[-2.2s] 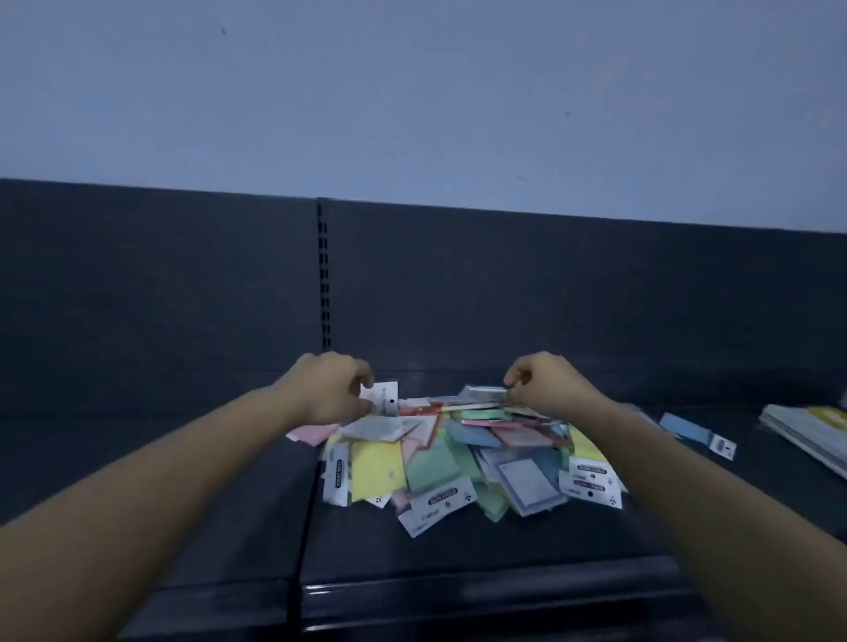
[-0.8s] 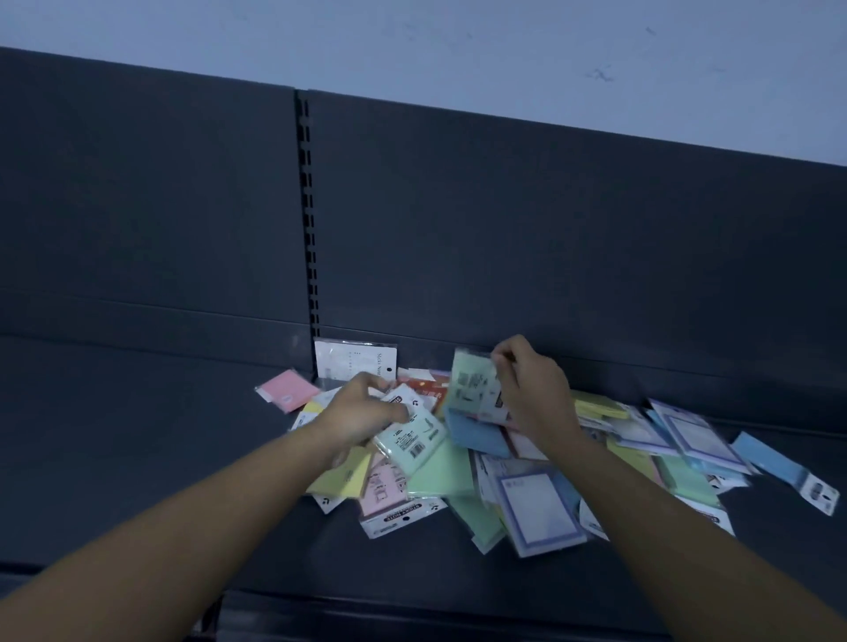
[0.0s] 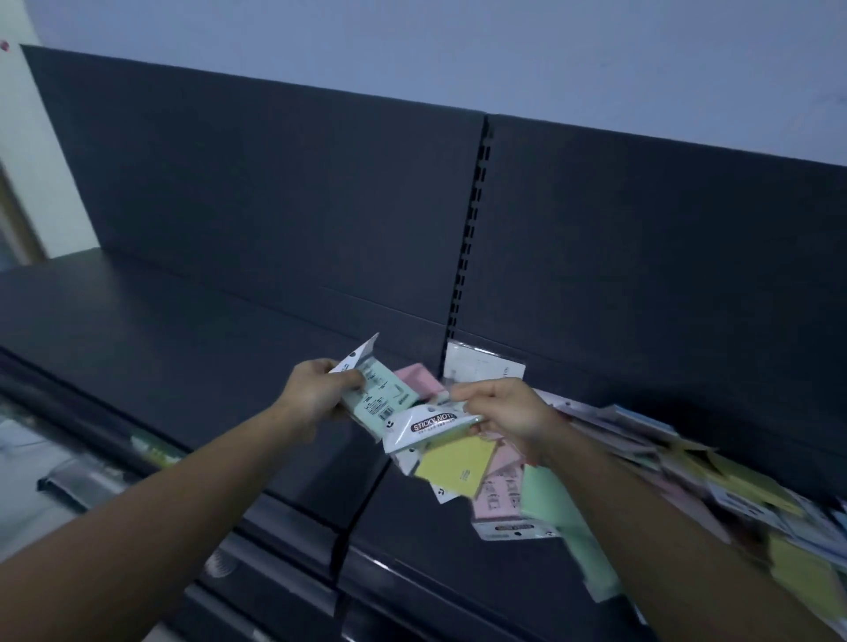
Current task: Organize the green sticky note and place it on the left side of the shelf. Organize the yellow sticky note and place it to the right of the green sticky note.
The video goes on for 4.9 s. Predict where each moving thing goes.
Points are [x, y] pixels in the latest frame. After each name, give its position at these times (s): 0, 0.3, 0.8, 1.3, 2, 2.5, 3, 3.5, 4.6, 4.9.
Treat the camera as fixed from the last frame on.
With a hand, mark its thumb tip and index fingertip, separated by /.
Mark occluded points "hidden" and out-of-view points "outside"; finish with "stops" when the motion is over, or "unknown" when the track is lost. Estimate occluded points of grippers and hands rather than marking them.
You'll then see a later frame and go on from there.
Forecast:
small green sticky note pack: [380, 394] [231, 376] outside outside [42, 262] [88, 261] [92, 264] [84, 259] stops
large green sticky note pack: [431, 426] [295, 395] [132, 349] [86, 277] [95, 273] [102, 274] [97, 274] [85, 267] stops
large yellow sticky note pack: [455, 463] [455, 463] [455, 463] [455, 463] [455, 463] [455, 463] [455, 463] [455, 463] [464, 460] [499, 477]
left hand: [360, 381]/[359, 378] [219, 372]/[225, 361] outside outside/[14, 256] [38, 244]/[40, 240] [72, 247]/[86, 242] [82, 246]/[97, 239] [167, 284]/[185, 276] [437, 482]/[459, 425] [467, 501]/[513, 437]
right hand: [462, 407]/[447, 402] [312, 381]/[319, 370] [145, 300]/[153, 323] [106, 249]/[106, 259] [108, 270]/[103, 262] [111, 262]/[125, 251] [123, 267]/[131, 261] [190, 310]/[208, 305] [501, 496]/[518, 494] [578, 508]/[586, 507]

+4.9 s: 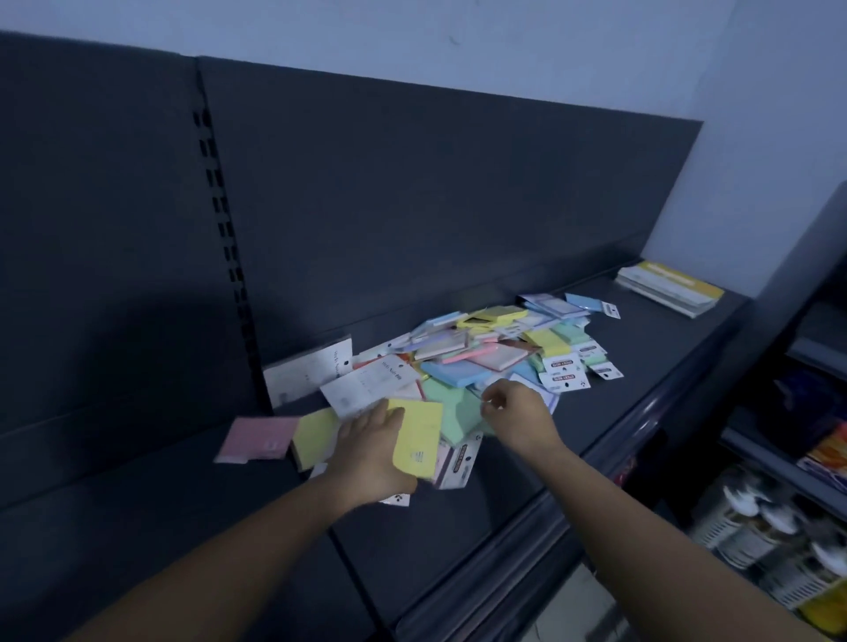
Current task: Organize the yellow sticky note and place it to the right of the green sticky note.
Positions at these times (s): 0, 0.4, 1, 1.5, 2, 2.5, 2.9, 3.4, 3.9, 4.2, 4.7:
large yellow sticky note pack: [413, 438] [445, 386] [453, 393] [455, 399] [450, 425] [413, 587] hidden hidden hidden hidden hidden
small yellow sticky note pack: [548, 344] [551, 337] [552, 336] [556, 331] [458, 388] [365, 508] outside hidden hidden hidden hidden
left hand: [417, 479]/[399, 400] [407, 415]/[423, 391] [436, 412]/[388, 382] [408, 399]/[405, 393] [391, 418]/[333, 379] [268, 500]/[276, 510] outside unknown
right hand: [487, 403]/[484, 399] [549, 352]/[557, 342] [537, 351]/[548, 361] [555, 313]/[552, 322] [434, 339]/[437, 350] [320, 425]/[339, 441] outside outside outside outside outside

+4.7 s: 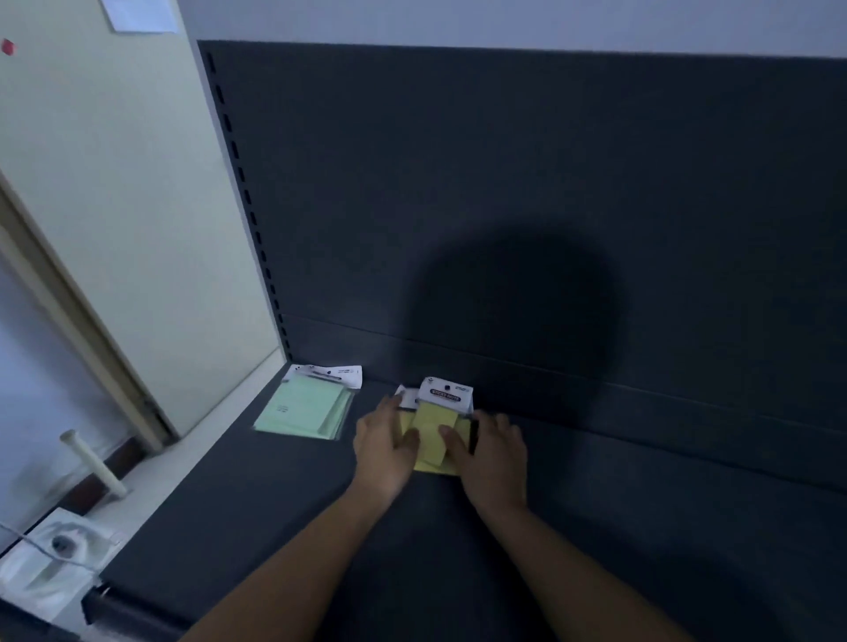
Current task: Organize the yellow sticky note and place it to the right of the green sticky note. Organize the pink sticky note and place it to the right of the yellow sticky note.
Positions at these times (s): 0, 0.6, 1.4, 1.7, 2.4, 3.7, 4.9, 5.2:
large yellow sticky note pack: [431, 447] [400, 440] hidden hidden hidden [421, 443] stops
small pink sticky note pack: outside outside outside outside outside outside outside [652, 573]
large pink sticky note pack: outside outside outside outside outside outside outside [677, 576]
left hand: [411, 431]/[403, 396] [478, 426]/[478, 402] outside outside outside outside outside/[651, 633] [631, 564]/[623, 497]
right hand: [445, 421]/[472, 409] [507, 451]/[512, 439] outside outside outside outside [768, 615]/[753, 618] [687, 533]/[668, 530]

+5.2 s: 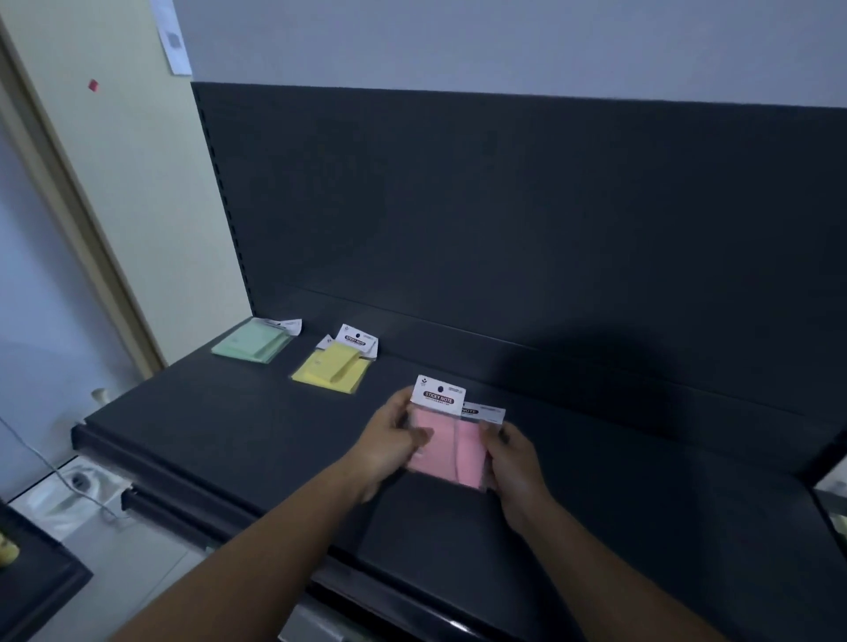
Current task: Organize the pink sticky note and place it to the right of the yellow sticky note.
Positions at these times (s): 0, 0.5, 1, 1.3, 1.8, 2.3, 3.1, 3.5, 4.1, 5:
small pink sticky note pack: [435, 436] [435, 398] [427, 389] stops
large pink sticky note pack: [467, 451] [447, 424] [437, 418] [436, 416] [406, 398] stops
left hand: [427, 432]/[432, 390] [434, 393]/[410, 382] [414, 385]/[407, 375] [409, 385]/[407, 375] [475, 427]/[486, 412] outside outside outside outside outside
right hand: [480, 422]/[469, 422] [451, 398]/[460, 386] [448, 395]/[473, 372] [470, 404]/[478, 382] [559, 470]/[548, 452] outside outside outside outside outside

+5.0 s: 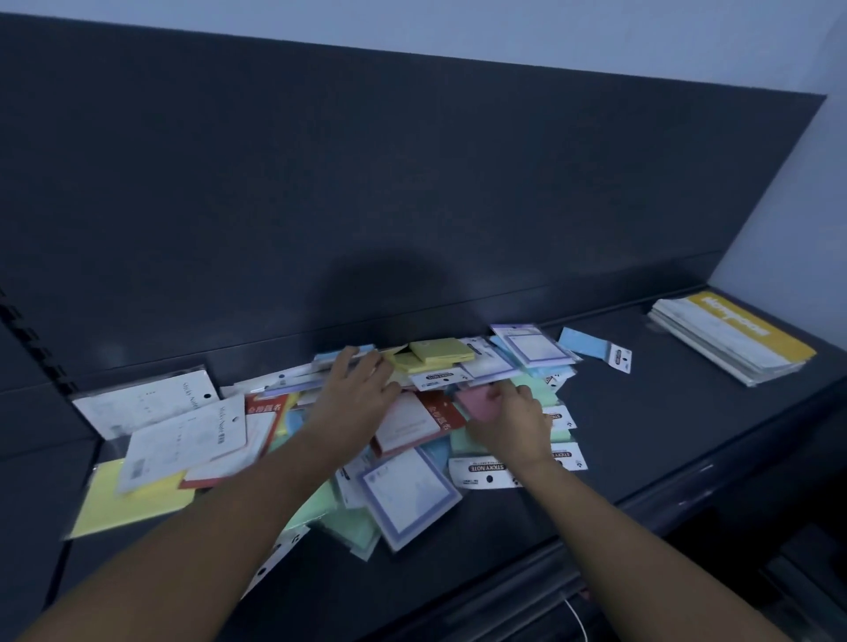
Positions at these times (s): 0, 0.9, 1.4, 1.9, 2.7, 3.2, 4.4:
second large pink sticky note pack: hidden [265, 450] outside outside hidden outside outside
second small pink sticky note pack: [478, 404] [352, 433] outside outside outside outside outside
left hand: [367, 404]/[387, 377] [211, 430]/[215, 433] outside outside unknown
right hand: [471, 423]/[488, 394] [380, 442]/[372, 404] [152, 611]/[115, 633] outside outside outside outside

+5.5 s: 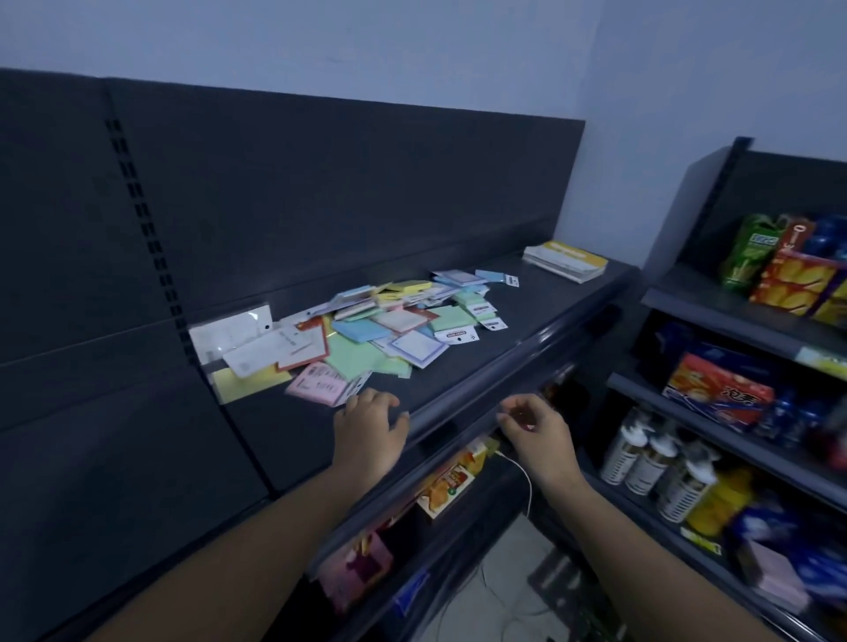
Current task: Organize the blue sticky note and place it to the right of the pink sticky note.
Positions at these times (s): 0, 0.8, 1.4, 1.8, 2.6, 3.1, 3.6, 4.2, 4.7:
small blue sticky note pack: [495, 277] [495, 277] [495, 277] [499, 265] [492, 268] [448, 253] [359, 301] [207, 428] [24, 483]
large blue sticky note pack: hidden hidden [474, 263] [474, 263] [495, 257] [471, 239] [361, 312] [250, 434] [45, 483]
purple-bordered white note pack: [458, 278] [458, 278] [458, 278] [458, 278] [474, 273] [489, 277] [489, 277] hidden hidden
left hand: [402, 405]/[395, 397] [437, 319]/[440, 308] [476, 292]/[477, 288] [482, 297]/[481, 287] [468, 291]/[470, 284] [430, 267]/[433, 256] [315, 375]/[321, 339] [244, 451]/[192, 452] outside
right hand: [499, 415]/[498, 409] [487, 325]/[487, 323] [505, 298]/[504, 298] [509, 277]/[507, 273] [493, 276]/[501, 266] [454, 252]/[459, 246] [374, 293]/[371, 289] [216, 403]/[216, 415] outside/[2, 452]

